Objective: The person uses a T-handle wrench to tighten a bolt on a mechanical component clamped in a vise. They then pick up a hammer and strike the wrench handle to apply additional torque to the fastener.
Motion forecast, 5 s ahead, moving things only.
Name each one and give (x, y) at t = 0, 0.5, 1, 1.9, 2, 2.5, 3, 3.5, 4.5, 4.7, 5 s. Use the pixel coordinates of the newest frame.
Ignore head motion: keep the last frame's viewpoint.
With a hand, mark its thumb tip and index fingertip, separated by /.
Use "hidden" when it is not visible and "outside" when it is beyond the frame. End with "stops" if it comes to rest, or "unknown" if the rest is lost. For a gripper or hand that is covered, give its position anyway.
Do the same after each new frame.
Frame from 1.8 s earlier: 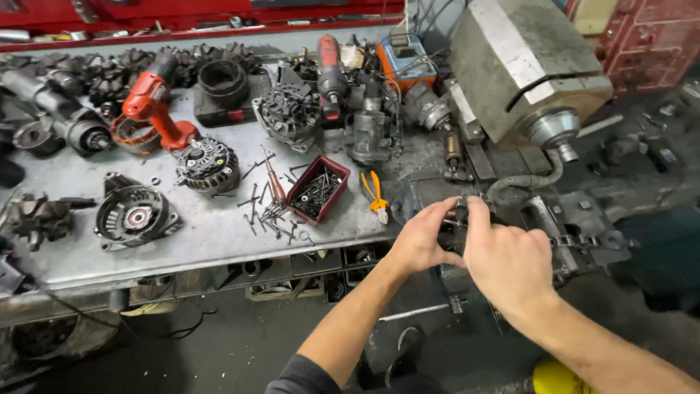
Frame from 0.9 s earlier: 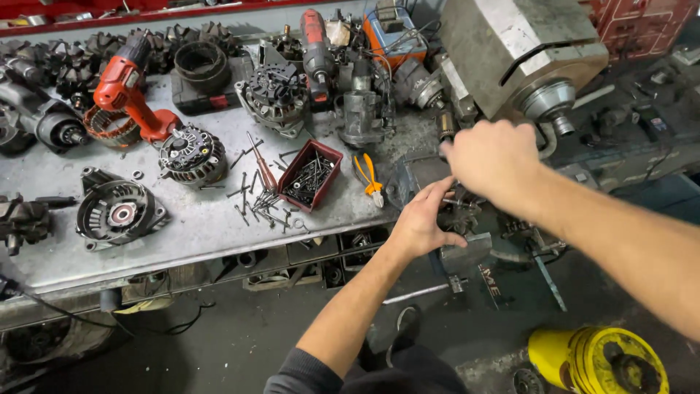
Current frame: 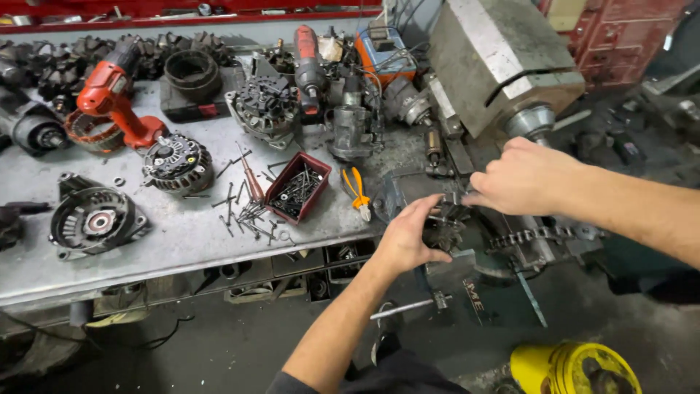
right hand: (472, 209)/(496, 190) (464, 199)/(494, 199) (493, 230)/(475, 205) (488, 204)/(457, 181) (487, 216)/(486, 187) (469, 188)/(504, 220) (505, 241)/(479, 215) (422, 178)/(456, 188) (467, 211)/(500, 203) (464, 195)/(500, 213) (469, 204)/(493, 194)

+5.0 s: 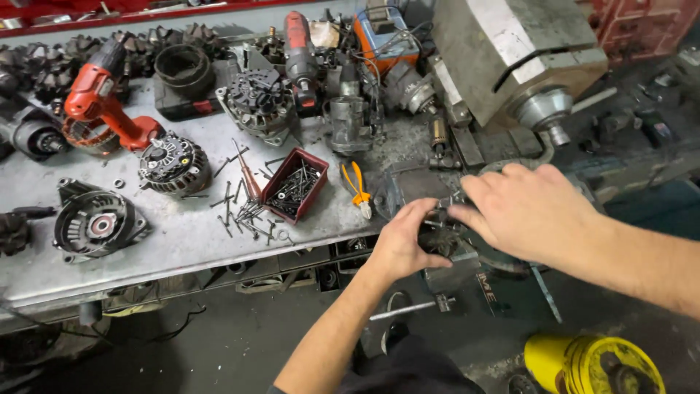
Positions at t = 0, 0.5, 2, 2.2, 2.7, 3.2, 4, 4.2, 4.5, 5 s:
short dark metal pipe: hidden (480, 214) hidden (485, 231) (488, 190) (392, 173) (464, 253) (485, 218) (511, 176) (482, 166)
left hand: (449, 267)/(436, 200) (451, 269)/(443, 200) (461, 232)/(445, 206) (462, 231)/(445, 205) (461, 233)/(444, 203) (457, 234)/(438, 208) (448, 229)/(432, 204) (456, 229)/(438, 203) (430, 222)/(433, 199) (428, 229)/(438, 211)
right hand: (462, 213)/(491, 200) (483, 224)/(491, 206) (467, 242)/(486, 247) (481, 240)/(500, 236) (483, 207)/(480, 190) (383, 135)/(391, 170) (451, 234)/(455, 233) (519, 205)/(531, 204) (557, 154)/(554, 154) (354, 205)/(385, 210)

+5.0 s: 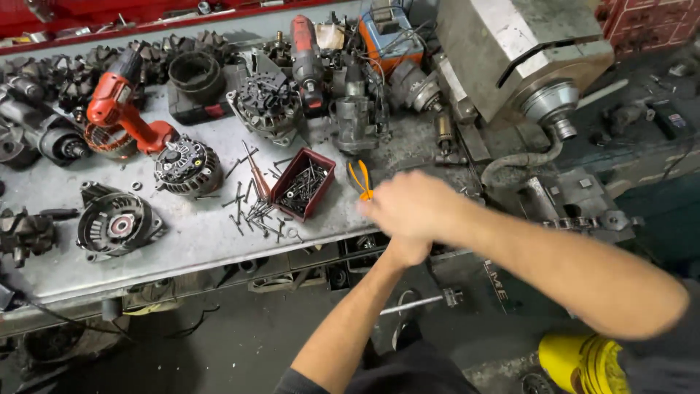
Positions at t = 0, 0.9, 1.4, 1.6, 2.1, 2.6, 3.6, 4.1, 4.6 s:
steel bearing puller with sliding T-bar: (458, 200) (460, 199) (467, 197) (462, 200) (466, 200) (469, 200) (451, 206) (453, 205) (490, 212)
short dark metal pipe: (494, 165) (444, 149) hidden hidden hidden hidden hidden hidden (527, 245)
left hand: (440, 231)/(450, 212) (450, 216)/(451, 197) (446, 225)/(449, 202) (450, 214)/(452, 197) (445, 215)/(448, 193) (454, 215)/(454, 202) (419, 195)/(447, 190) (428, 218)/(443, 197) (486, 243)/(493, 197)
right hand: (363, 207)/(395, 212) (449, 129)/(442, 123) (433, 248)/(438, 234) (469, 208)/(469, 202) (366, 209)/(385, 210) (469, 216)/(483, 236) (467, 184)/(477, 152) (476, 250)/(469, 231) (508, 239)/(510, 225)

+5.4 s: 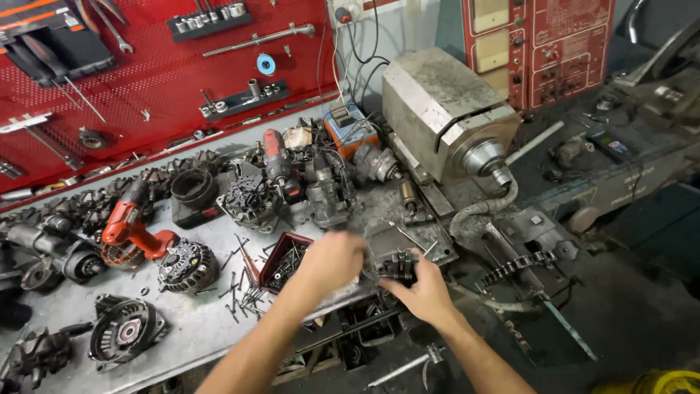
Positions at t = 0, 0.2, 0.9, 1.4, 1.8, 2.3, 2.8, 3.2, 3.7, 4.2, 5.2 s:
left hand: (356, 254)/(362, 259) (392, 286)/(389, 287) (396, 252)/(360, 245) (413, 323)/(426, 300) (471, 303)/(436, 273) (377, 284)/(401, 224) (445, 235)/(453, 223) (366, 284)/(377, 267) (408, 284)/(392, 251) (405, 277)/(384, 247) (407, 279)/(387, 252)
right hand: (383, 281)/(395, 253) (392, 279)/(402, 260) (386, 286)/(398, 264) (396, 280)/(396, 261) (401, 282)/(405, 256) (383, 285)/(396, 255) (392, 282)/(396, 255) (384, 285)/(392, 257) (412, 298)/(417, 283) (382, 202)/(390, 200) (407, 240)/(415, 235)

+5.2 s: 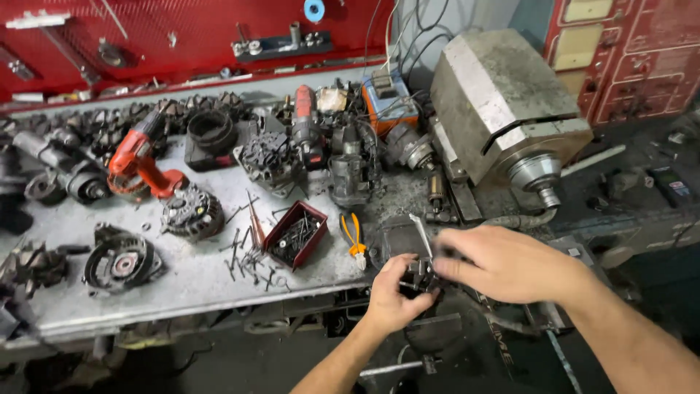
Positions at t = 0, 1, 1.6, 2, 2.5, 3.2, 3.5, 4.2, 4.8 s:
T-handle socket wrench: hidden (462, 255) (492, 310) (488, 310) (486, 311) (485, 294) (485, 293) (492, 296) (496, 289)
left hand: (432, 295)/(415, 260) (415, 287)/(416, 264) stops
right hand: (448, 262)/(457, 255) (477, 264)/(482, 259) (507, 314)/(512, 314) (505, 311)/(505, 314) (508, 333)/(520, 337) (505, 292)/(517, 298) (502, 310)/(530, 315) (497, 305)/(532, 316) (546, 269)/(500, 274)

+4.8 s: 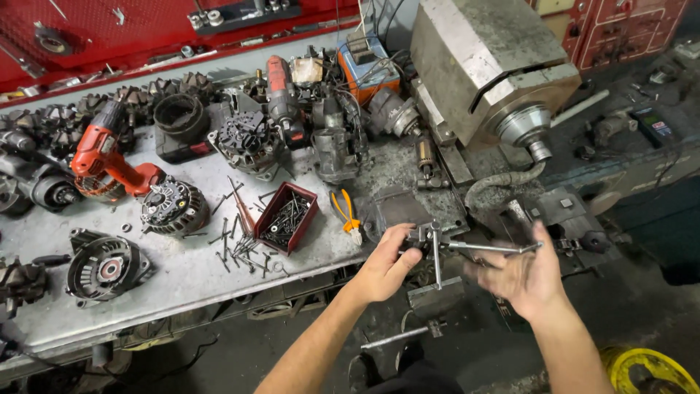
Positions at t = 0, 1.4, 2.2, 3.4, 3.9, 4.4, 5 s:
steel bearing puller with sliding T-bar: (429, 239) (425, 237) (423, 240) (425, 236) (428, 242) (439, 247) (437, 267)
T-handle socket wrench: (492, 248) (475, 271) (478, 267) (484, 257) (484, 273) (500, 244) (450, 200)
left hand: (416, 253)/(415, 228) (432, 274)/(424, 227) (434, 269)/(425, 231) (427, 253)/(425, 230) (430, 256)/(428, 237) (447, 266)/(437, 243) (436, 271)/(435, 249)
right hand: (542, 223)/(496, 233) (502, 272)/(496, 271) (507, 276)/(493, 261) (524, 273)/(517, 253) (530, 293)/(534, 289) (530, 264)/(531, 258) (467, 219)/(471, 211)

